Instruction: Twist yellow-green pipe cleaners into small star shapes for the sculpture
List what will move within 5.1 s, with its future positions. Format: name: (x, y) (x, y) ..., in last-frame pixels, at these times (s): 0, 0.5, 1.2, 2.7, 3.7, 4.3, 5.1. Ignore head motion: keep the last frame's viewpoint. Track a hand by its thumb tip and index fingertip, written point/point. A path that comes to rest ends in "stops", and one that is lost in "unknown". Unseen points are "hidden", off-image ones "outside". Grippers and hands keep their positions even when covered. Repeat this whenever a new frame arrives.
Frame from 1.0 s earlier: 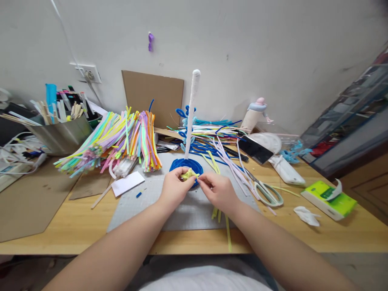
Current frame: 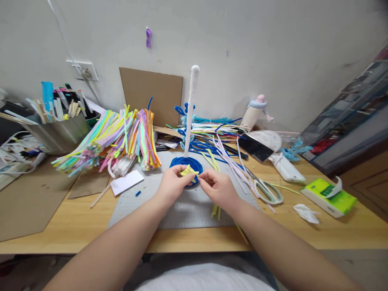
yellow-green pipe cleaner star: (189, 172) (196, 191) (193, 180) (196, 179) (192, 173) (189, 176) (189, 173)
left hand: (198, 174)/(194, 173) (203, 192)/(201, 191) (198, 180)/(197, 179) (199, 177)/(197, 176) (198, 174)/(195, 172) (198, 176)/(194, 174) (196, 173)/(194, 172)
right hand: (200, 181)/(199, 182) (198, 178)/(200, 178) (204, 182)/(202, 184) (201, 174)/(198, 177) (199, 173)/(200, 174) (201, 180)/(197, 182) (199, 181)/(199, 184)

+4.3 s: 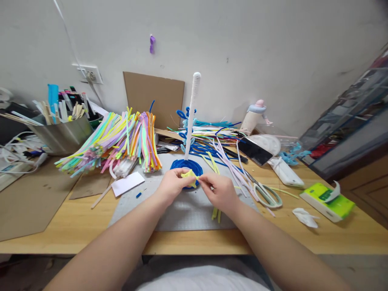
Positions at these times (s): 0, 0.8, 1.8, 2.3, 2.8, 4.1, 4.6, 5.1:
yellow-green pipe cleaner star: (190, 178) (190, 175) (193, 176) (194, 176) (196, 179) (193, 193) (196, 181) (194, 179)
left hand: (199, 178)/(195, 176) (197, 176)/(195, 175) (197, 175)/(194, 176) (194, 175)/(192, 174) (199, 176)/(197, 177) (200, 197)/(197, 195) (199, 179)/(196, 180) (201, 182)/(199, 177)
right hand: (201, 183)/(198, 184) (200, 184)/(200, 187) (196, 180)/(199, 177) (197, 180)/(200, 180) (200, 180)/(202, 179) (201, 192)/(202, 193) (201, 179)/(203, 180) (198, 179)/(203, 182)

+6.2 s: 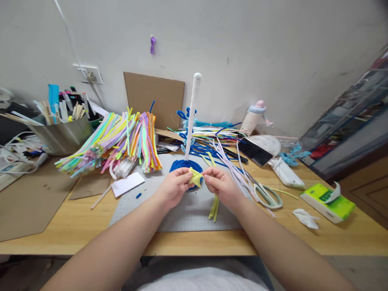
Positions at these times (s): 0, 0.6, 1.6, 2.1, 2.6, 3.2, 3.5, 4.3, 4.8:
yellow-green pipe cleaner star: (195, 178) (194, 175) (193, 187) (194, 180) (200, 178) (196, 182) (195, 178) (190, 175) (191, 189)
left hand: (194, 173)/(193, 173) (200, 178)/(196, 174) (199, 192)/(196, 189) (198, 177)/(196, 178) (198, 177)/(199, 180) (200, 181)/(196, 179) (195, 174)/(193, 173) (199, 176)/(197, 176) (198, 192)/(194, 193)
right hand: (204, 176)/(203, 177) (203, 176)/(203, 176) (199, 187)/(200, 184) (199, 177)/(202, 180) (205, 173)/(208, 177) (200, 179)/(201, 181) (205, 177)/(203, 177) (199, 176)/(199, 179) (202, 189)/(198, 193)

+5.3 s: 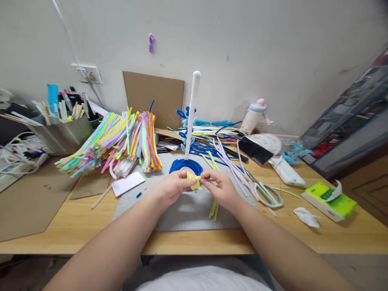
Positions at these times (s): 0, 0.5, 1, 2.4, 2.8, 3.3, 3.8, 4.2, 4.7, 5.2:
yellow-green pipe cleaner star: (195, 182) (190, 188) (196, 180) (195, 182) (194, 182) (195, 183) (193, 188) (189, 192) (186, 189) (188, 184)
yellow-green pipe cleaner: hidden hidden hidden hidden (216, 203) (216, 203) (216, 203) (220, 184) (219, 183) (219, 164)
left hand: (198, 181)/(197, 180) (198, 191)/(194, 191) (199, 180)/(196, 180) (200, 177)/(198, 177) (199, 176)/(195, 177) (197, 175)/(194, 178) (200, 183)/(196, 182) (199, 186)/(196, 183) (195, 183)/(194, 178) (193, 174)/(192, 172)
right hand: (201, 180)/(200, 183) (201, 188)/(199, 191) (200, 178)/(200, 179) (197, 178)/(202, 182) (201, 177)/(203, 178) (201, 178)/(201, 180) (203, 178)/(203, 180) (214, 217)/(214, 216) (210, 212)/(212, 213) (206, 165)/(206, 165)

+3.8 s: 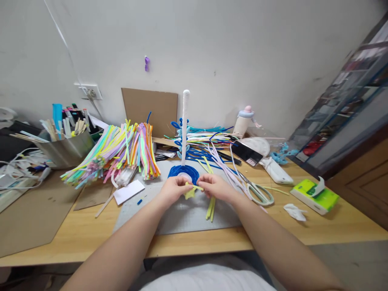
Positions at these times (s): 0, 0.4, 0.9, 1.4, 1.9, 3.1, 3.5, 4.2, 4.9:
yellow-green pipe cleaner star: (190, 192) (186, 196) (183, 193) (185, 189) (186, 189) (185, 194) stops
yellow-green pipe cleaner: (211, 205) (214, 187) (213, 185) (210, 169) stops
left hand: (196, 187)/(193, 186) (194, 190)/(193, 188) (191, 187)/(191, 183) (189, 179)/(188, 177) (189, 177)/(187, 177) (192, 181)/(190, 181) (192, 183)/(189, 182) (194, 186)/(191, 185) (192, 181)/(191, 183)
right hand: (199, 182)/(199, 184) (210, 218)/(210, 217) (207, 214)/(209, 215) (200, 171)/(200, 170) (194, 175)/(194, 174) (190, 180)/(192, 182) stops

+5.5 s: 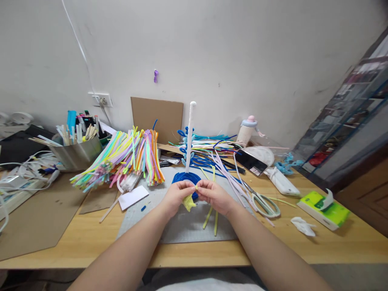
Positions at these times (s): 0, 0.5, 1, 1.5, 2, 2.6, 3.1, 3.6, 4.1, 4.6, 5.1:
yellow-green pipe cleaner star: (189, 203) (190, 204) (189, 204) (188, 202) (188, 202) (187, 203) (188, 202) (189, 201) (185, 206) (184, 215) (187, 218)
yellow-green pipe cleaner: (214, 175) (214, 175) (215, 174) (214, 175) (214, 175) (216, 176) (216, 177) (217, 177) (223, 172) (233, 171) (249, 170)
left hand: (197, 188)/(195, 190) (199, 190)/(197, 191) (198, 189)/(196, 191) (197, 188)/(195, 187) (197, 188)/(195, 188) (195, 184)/(192, 188) (195, 186)/(195, 191) (198, 187)/(196, 190) (196, 192)/(194, 196) (197, 200)/(191, 204) (200, 204)/(194, 208)
right hand: (198, 189)/(198, 190) (198, 188)/(199, 190) (197, 187)/(198, 187) (195, 185)/(197, 189) (196, 185)/(198, 188) (193, 186)/(196, 190) (194, 187)/(195, 190) (195, 185)/(197, 189) (196, 193)/(188, 193) (199, 200)/(196, 204) (205, 206)/(201, 203)

